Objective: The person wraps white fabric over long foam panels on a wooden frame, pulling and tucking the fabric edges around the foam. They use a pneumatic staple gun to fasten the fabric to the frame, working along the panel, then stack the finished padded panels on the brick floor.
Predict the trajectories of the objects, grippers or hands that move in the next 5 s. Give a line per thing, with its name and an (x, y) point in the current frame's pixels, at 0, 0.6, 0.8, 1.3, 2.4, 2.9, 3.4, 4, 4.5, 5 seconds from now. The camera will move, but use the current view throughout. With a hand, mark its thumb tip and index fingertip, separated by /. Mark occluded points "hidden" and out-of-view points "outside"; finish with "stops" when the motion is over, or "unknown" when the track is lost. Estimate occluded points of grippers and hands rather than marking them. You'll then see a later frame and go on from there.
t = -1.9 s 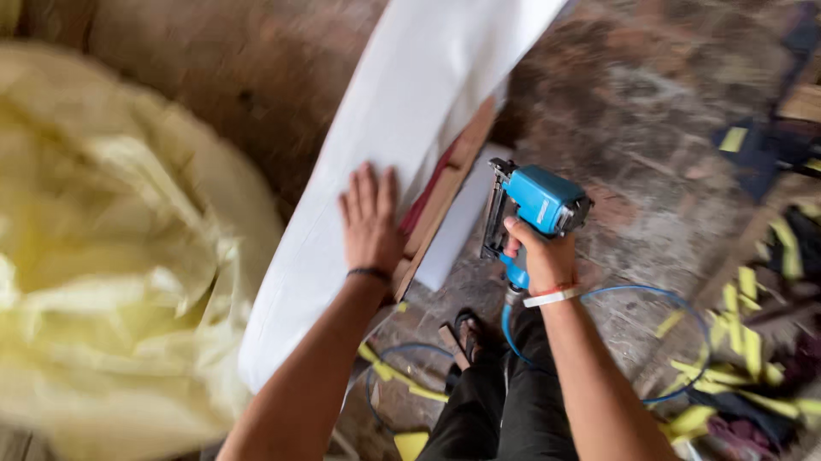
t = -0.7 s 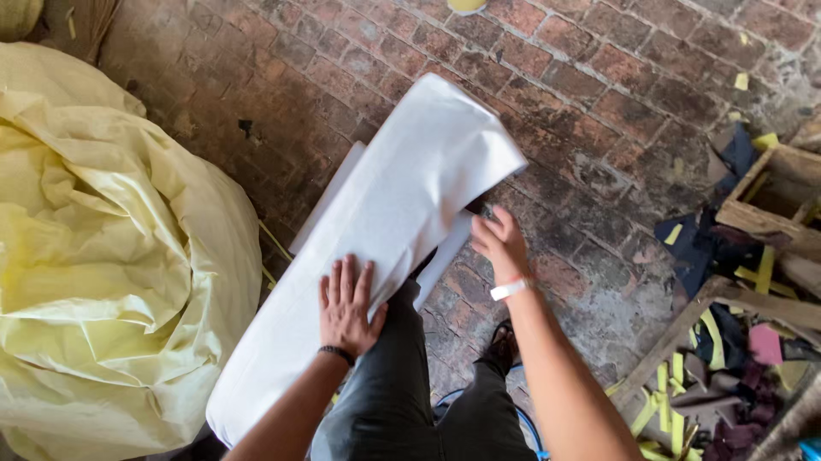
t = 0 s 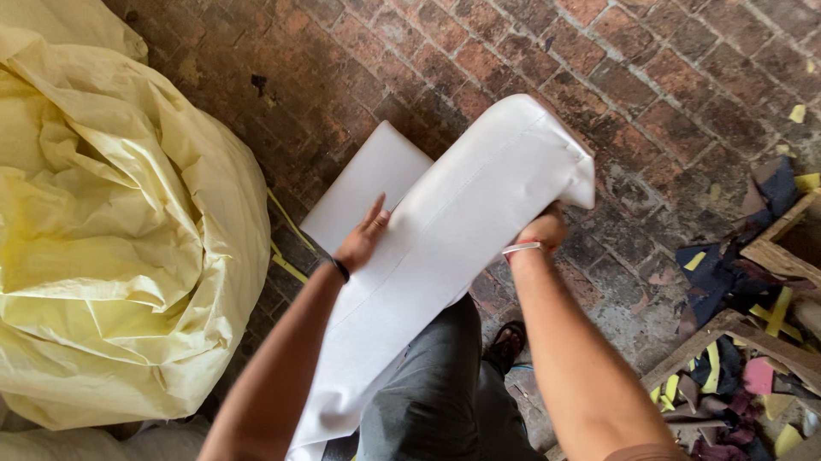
blue pneumatic staple gun: hidden hidden hidden hidden hidden hidden outside outside (588, 216) (550, 192)
wood-framed padded panel covered in white fabric: (436, 256) (448, 224) (460, 230) (427, 242) (439, 217) (377, 226) (398, 233) (410, 247) (389, 225) (389, 209)
left hand: (398, 220)/(387, 194) (522, 153)/(544, 100) (531, 138)/(540, 94) (413, 206)/(419, 174) (514, 97)/(523, 58) (480, 194)/(484, 143) (493, 215)/(502, 161) (480, 216)/(506, 168) (463, 204)/(487, 154) (453, 197)/(476, 142)
right hand: (550, 189)/(524, 192) (555, 169)/(528, 157) (568, 182)/(542, 169) (538, 176)/(513, 162) (531, 177)/(513, 156) (506, 137)/(489, 125) (712, 339)/(734, 348) (772, 456)/outside (547, 211)/(556, 197) (517, 196)/(523, 178)

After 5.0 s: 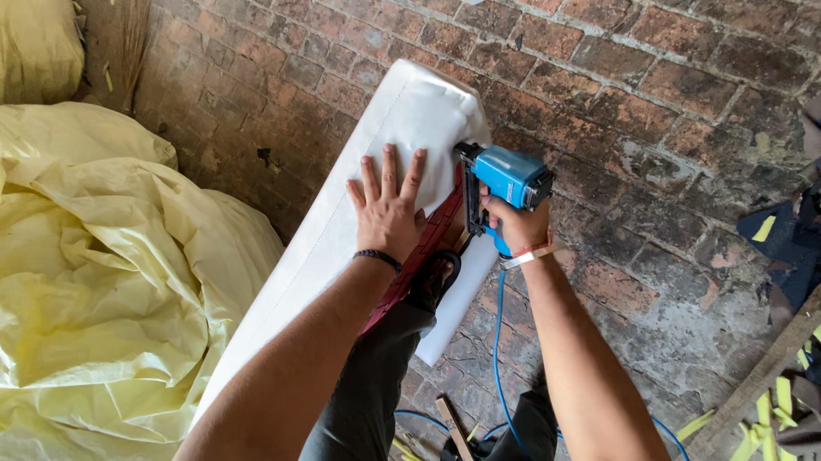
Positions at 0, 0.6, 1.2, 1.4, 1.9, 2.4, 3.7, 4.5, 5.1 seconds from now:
blue pneumatic staple gun: (505, 183) (464, 223) (414, 268) (403, 281) (381, 310) (434, 242) (295, 173) (301, 161) (296, 183)
wood-framed padded panel covered in white fabric: (346, 243) (352, 230) (337, 226) (336, 230) (333, 241) (327, 233) (300, 241) (296, 232) (289, 244)
left hand: (420, 215)/(422, 151) (404, 213)/(410, 144) (355, 292)/(336, 234) (359, 289)/(335, 230) (333, 317)/(309, 255) (334, 321)/(309, 261) (308, 283)/(310, 284) (281, 354)/(244, 317) (270, 370)/(261, 342)
right hand: (487, 198)/(489, 177) (452, 238)/(453, 223) (407, 285)/(418, 280) (399, 298)/(409, 297) (386, 324)/(397, 323) (429, 261)/(437, 249) (326, 196)/(296, 165) (320, 190)/(291, 157) (306, 212)/(276, 174)

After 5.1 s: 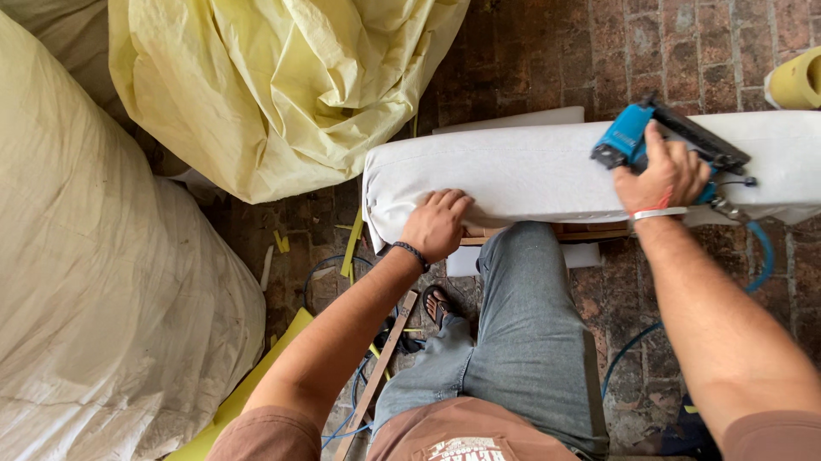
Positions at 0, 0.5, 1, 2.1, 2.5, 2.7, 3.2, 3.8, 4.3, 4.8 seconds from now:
blue pneumatic staple gun: (658, 142) (657, 164) (648, 107) (648, 107) (648, 107) (637, 111) (516, 187) (431, 191) (409, 187) (602, 155)
wood-framed padded panel covered in white fabric: (597, 173) (600, 193) (601, 187) (597, 145) (576, 154) (572, 156) (569, 160) (558, 161) (562, 163) (586, 169)
left hand: (455, 220)/(469, 194) (456, 204)/(462, 202) (465, 211)/(461, 208) (476, 209)/(470, 212) (458, 222)/(461, 218) (460, 224)/(463, 218) (465, 228)/(467, 221) (467, 230)/(470, 220) (465, 231)/(468, 220) (463, 244)/(467, 229)
right hand: (622, 162)/(655, 117) (612, 188)/(648, 128) (483, 236)/(491, 212) (501, 206)/(495, 203) (511, 211)/(501, 203) (617, 154)/(650, 109) (516, 211)/(542, 210) (441, 211)/(458, 195) (423, 206)/(440, 189) (586, 183)/(614, 175)

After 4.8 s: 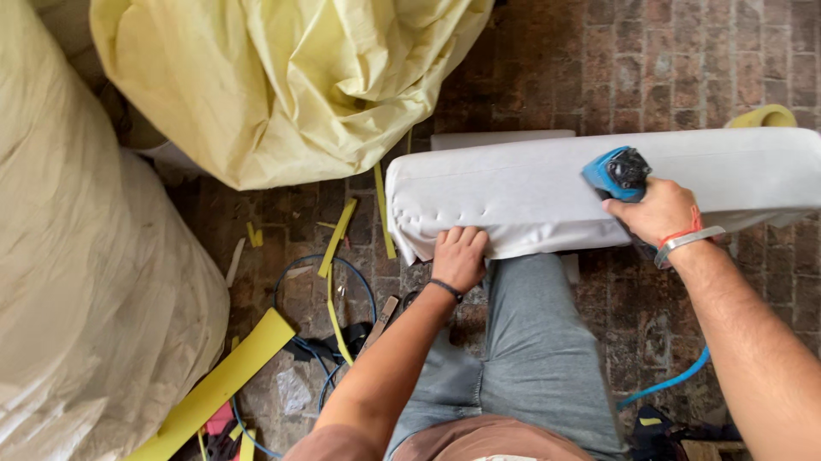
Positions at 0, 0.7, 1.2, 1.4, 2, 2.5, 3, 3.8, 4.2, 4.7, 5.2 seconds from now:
blue pneumatic staple gun: (621, 181) (690, 190) (690, 190) (690, 190) (690, 190) (670, 148) (617, 234) (546, 207) (518, 186) (514, 186) (454, 237)
wood-framed padded panel covered in white fabric: (609, 192) (622, 213) (624, 215) (625, 217) (622, 186) (612, 175) (610, 182) (600, 178) (604, 170) (583, 162) (569, 164)
left hand: (478, 255)/(485, 239) (534, 253)/(537, 243) (541, 218)/(527, 215) (496, 170)/(476, 174) (559, 221)/(579, 187) (528, 226)/(560, 190) (520, 227)/(535, 174) (470, 211)/(472, 170) (462, 230)/(435, 185) (410, 211)/(405, 215) (414, 204)/(405, 163)
right hand: (607, 206)/(631, 201) (555, 277)/(563, 241) (551, 265)/(545, 258) (550, 270)/(537, 261) (535, 257)/(530, 250) (639, 169)/(687, 129) (604, 248)/(611, 248) (544, 232)/(563, 229) (523, 213)/(533, 212) (512, 219)/(520, 200) (477, 249)/(455, 218)

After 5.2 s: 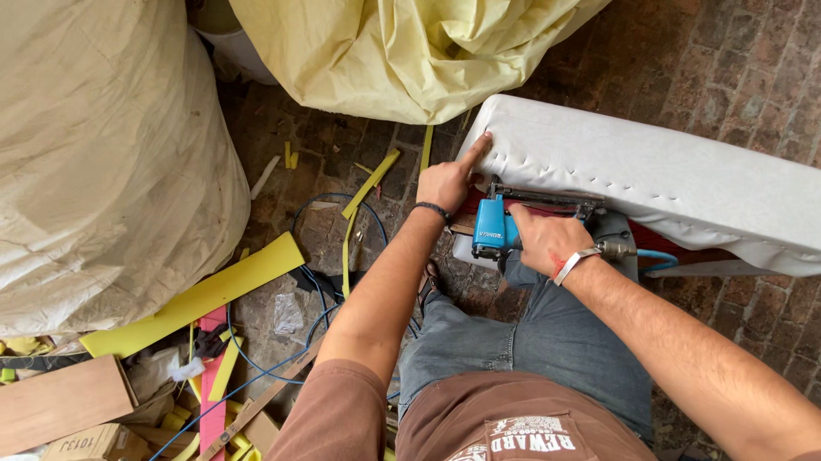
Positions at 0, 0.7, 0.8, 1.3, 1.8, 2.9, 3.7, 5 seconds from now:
blue pneumatic staple gun: (511, 224) (490, 220) (495, 224) (605, 287) (584, 270) (479, 225) (583, 256) (669, 394)
wood-framed padded panel covered in white fabric: (667, 187) (661, 193) (661, 193) (699, 227) (688, 218) (653, 181) (676, 198) (649, 248)
left hand: (480, 178)/(488, 133) (452, 178)/(483, 142) (446, 179)/(478, 144) (565, 225)/(581, 169) (527, 215)/(577, 157) (552, 161)/(576, 127) (539, 164)/(562, 130) (528, 214)/(538, 178)
right hand: (532, 244)/(519, 205) (509, 244)/(505, 215) (518, 251)/(509, 213) (631, 328)/(625, 274) (598, 306)/(615, 265) (503, 246)/(511, 220) (591, 282)/(618, 249) (671, 415)/(671, 427)

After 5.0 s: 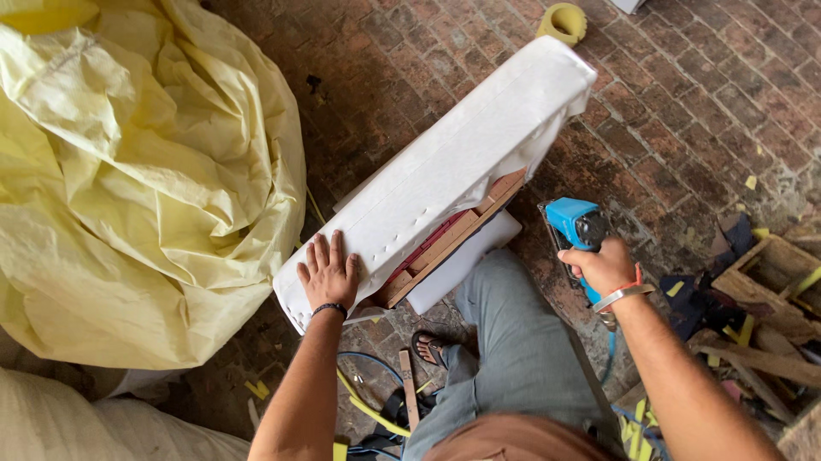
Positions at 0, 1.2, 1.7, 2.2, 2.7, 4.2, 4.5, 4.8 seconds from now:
blue pneumatic staple gun: (576, 233) outside hidden hidden hidden hidden hidden hidden
wood-framed padded panel covered in white fabric: (436, 186) (463, 218) (470, 191) (466, 180) (469, 181) (451, 171) (446, 161) (443, 160)
left hand: (353, 255)/(335, 231) (469, 274)/(455, 211) (459, 260)/(436, 187) (459, 255)/(438, 179) (459, 266)/(441, 186) (440, 205)/(426, 154) (430, 200)/(414, 152) (425, 200)/(412, 151)
right hand: (563, 253)/(571, 259) (820, 429)/outside (487, 235)/(483, 218) (450, 216)/(452, 225) (459, 229)/(459, 233) (453, 225)/(450, 222) (429, 189)/(432, 185) (426, 190)/(431, 188)

